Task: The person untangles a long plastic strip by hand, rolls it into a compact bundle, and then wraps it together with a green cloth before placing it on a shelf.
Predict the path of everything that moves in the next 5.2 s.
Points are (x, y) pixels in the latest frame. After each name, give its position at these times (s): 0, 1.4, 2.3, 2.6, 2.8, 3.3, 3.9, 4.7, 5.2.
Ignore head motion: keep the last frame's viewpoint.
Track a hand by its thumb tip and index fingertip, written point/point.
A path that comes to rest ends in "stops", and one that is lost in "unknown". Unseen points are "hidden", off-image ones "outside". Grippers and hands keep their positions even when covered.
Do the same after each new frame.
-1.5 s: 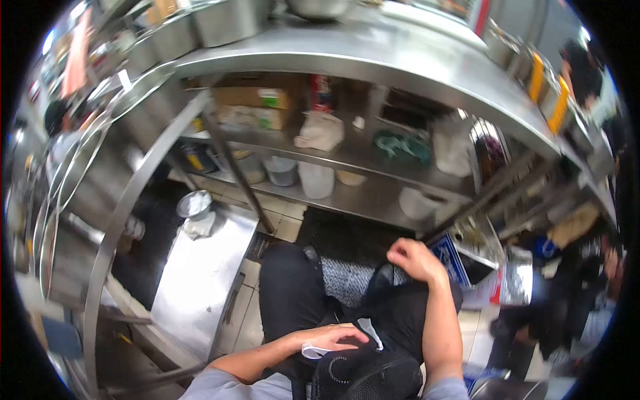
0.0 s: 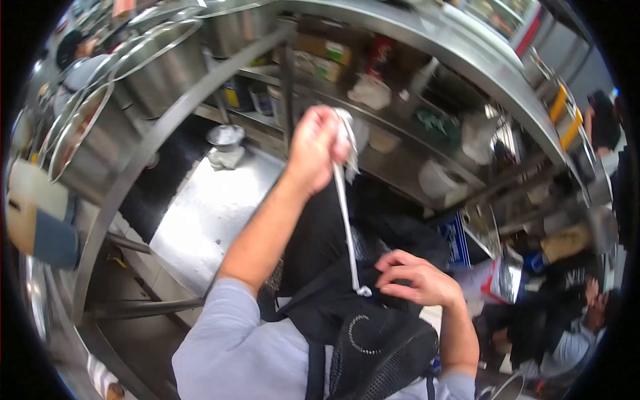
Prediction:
long white plastic strip: (343, 165) (409, 202) (438, 186) (429, 190) (432, 180) (394, 165) (419, 169) (434, 182) (433, 224)
left hand: (334, 113)/(334, 113) (425, 127)/(435, 139) (387, 174)/(385, 166) (371, 181)/(370, 158) (396, 180)/(395, 137) (383, 134)/(381, 137) (399, 155)/(399, 140) (407, 145)/(411, 143) (430, 201)/(439, 144)
right hand: (388, 289)/(382, 282) (394, 245)/(389, 244) (476, 176)/(472, 152) (459, 172)/(455, 158) (445, 165)/(439, 153) (429, 190)/(428, 186) (466, 164)/(452, 158) (462, 171)/(461, 143) (458, 167)/(454, 161)

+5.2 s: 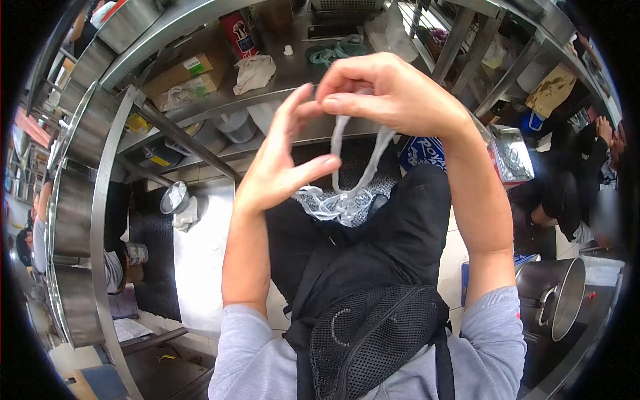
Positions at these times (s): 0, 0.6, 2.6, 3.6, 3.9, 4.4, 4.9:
long white plastic strip: (345, 192) (297, 37) (143, 129) (124, 153) (197, 115) (268, 121) (155, 159)
left hand: (337, 158)/(306, 86) (133, 94)/(145, 80) (73, 123)/(70, 126) (57, 144)/(62, 141) (119, 93)/(129, 86) (189, 66)/(198, 53) (92, 146)/(93, 144)
right hand: (329, 103)/(326, 95) (473, 33)/(468, 34) (457, 16)/(456, 16) outside/(439, 15) outside/(407, 3) (391, 3)/outside (445, 18)/(434, 19)

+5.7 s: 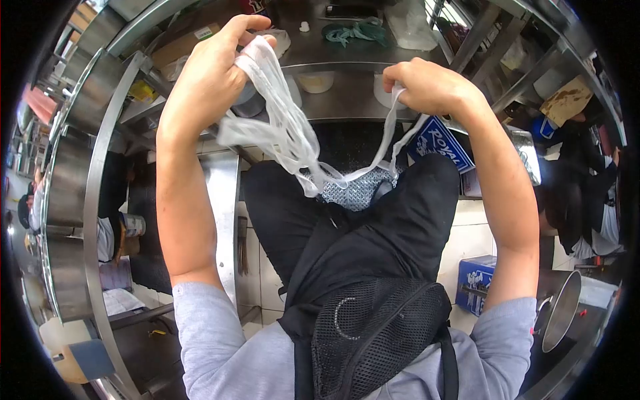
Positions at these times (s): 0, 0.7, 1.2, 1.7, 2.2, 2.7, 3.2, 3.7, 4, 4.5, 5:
long white plastic strip: (285, 125) (300, 113) (221, 121) (266, 225) (293, 224) (309, 217) (343, 231) (437, 217) (456, 217) (393, 211) (379, 196)
left hand: (263, 38)/(263, 17) (271, 80)/(300, 40) (75, 121)/(80, 55) (108, 272)/(108, 269) (227, 251)/(218, 223) (332, 167)/(321, 156) (345, 143)/(347, 134) (259, 117)/(257, 112) (243, 122)/(240, 117) (234, 97)/(249, 90) (322, 95)/(326, 74)
right hand: (406, 90)/(394, 85) (374, 89)/(363, 66) (340, 166)/(336, 157) (362, 180)/(350, 172) (324, 205)/(314, 198) (336, 203)/(327, 194) (374, 250)/(355, 238) (567, 259)/(561, 256) (586, 270)/(585, 254) (556, 150)/(556, 105) (559, 47)/(519, 82)

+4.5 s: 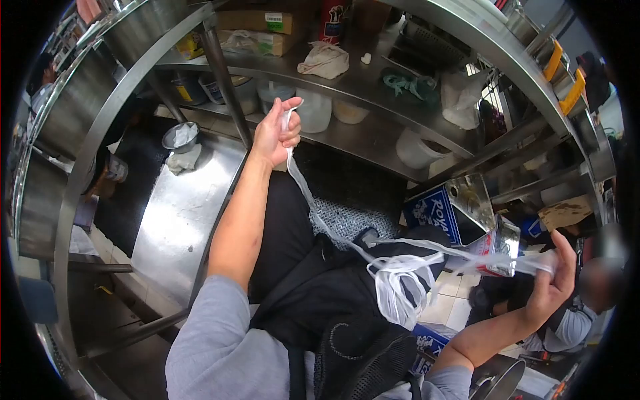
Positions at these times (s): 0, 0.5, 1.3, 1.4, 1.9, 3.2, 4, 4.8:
long white plastic strip: (398, 275) (404, 266) (390, 271) (385, 268) (381, 257) (365, 251) (376, 269) (377, 268)
left hand: (280, 99)/(297, 99) (382, 149)/(391, 130) (286, 90)/(293, 95) (283, 84)/(288, 88) (394, 141)/(397, 121) (373, 131)/(379, 122) (395, 168)/(396, 133) (392, 177)/(391, 131)
right hand: (544, 265)/(560, 231) (587, 205)/(545, 215) (594, 290)/(577, 294) (573, 250)/(552, 265) (390, 169)/(401, 126) (372, 198)/(372, 196) (427, 165)/(412, 158) (413, 177)/(412, 174)

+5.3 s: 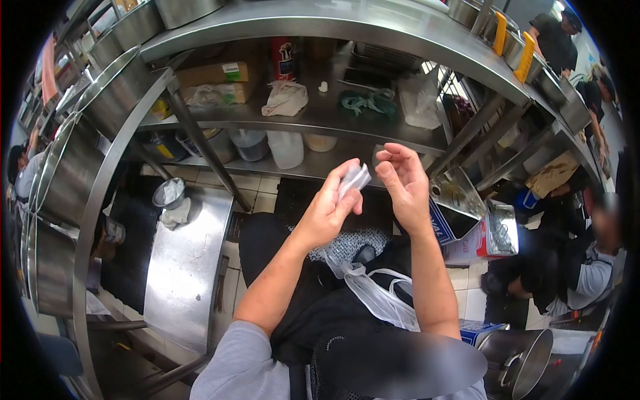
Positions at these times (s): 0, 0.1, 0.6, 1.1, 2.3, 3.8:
long white plastic strip: (362, 280) (359, 276) (370, 257) (382, 261) (365, 68) (451, 180)
left hand: (360, 190)/(356, 160) (350, 174)/(354, 154) (185, 140)/(189, 142) (372, 176)/(370, 132) (168, 156)/(178, 158) (235, 68)/(261, 83)
right hand: (374, 170)/(381, 149) (357, 187)/(362, 158) (438, 175)/(438, 176) (365, 160)/(367, 149) (480, 96)/(468, 68) (528, 25)/(497, 2)

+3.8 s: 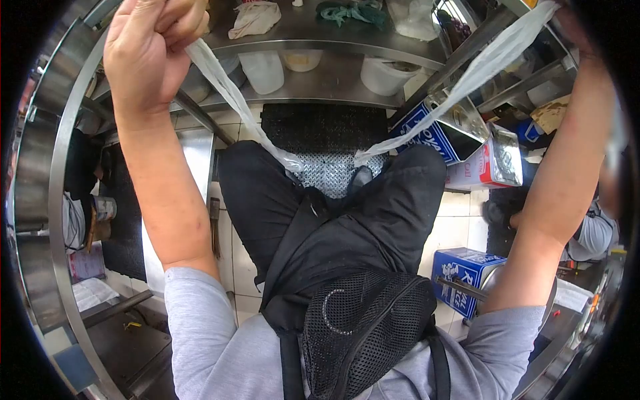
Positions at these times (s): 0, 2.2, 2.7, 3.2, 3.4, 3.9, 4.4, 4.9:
long white plastic strip: (475, 70) hidden hidden (349, 76) (342, 76) (320, 83) (313, 88) (313, 92)

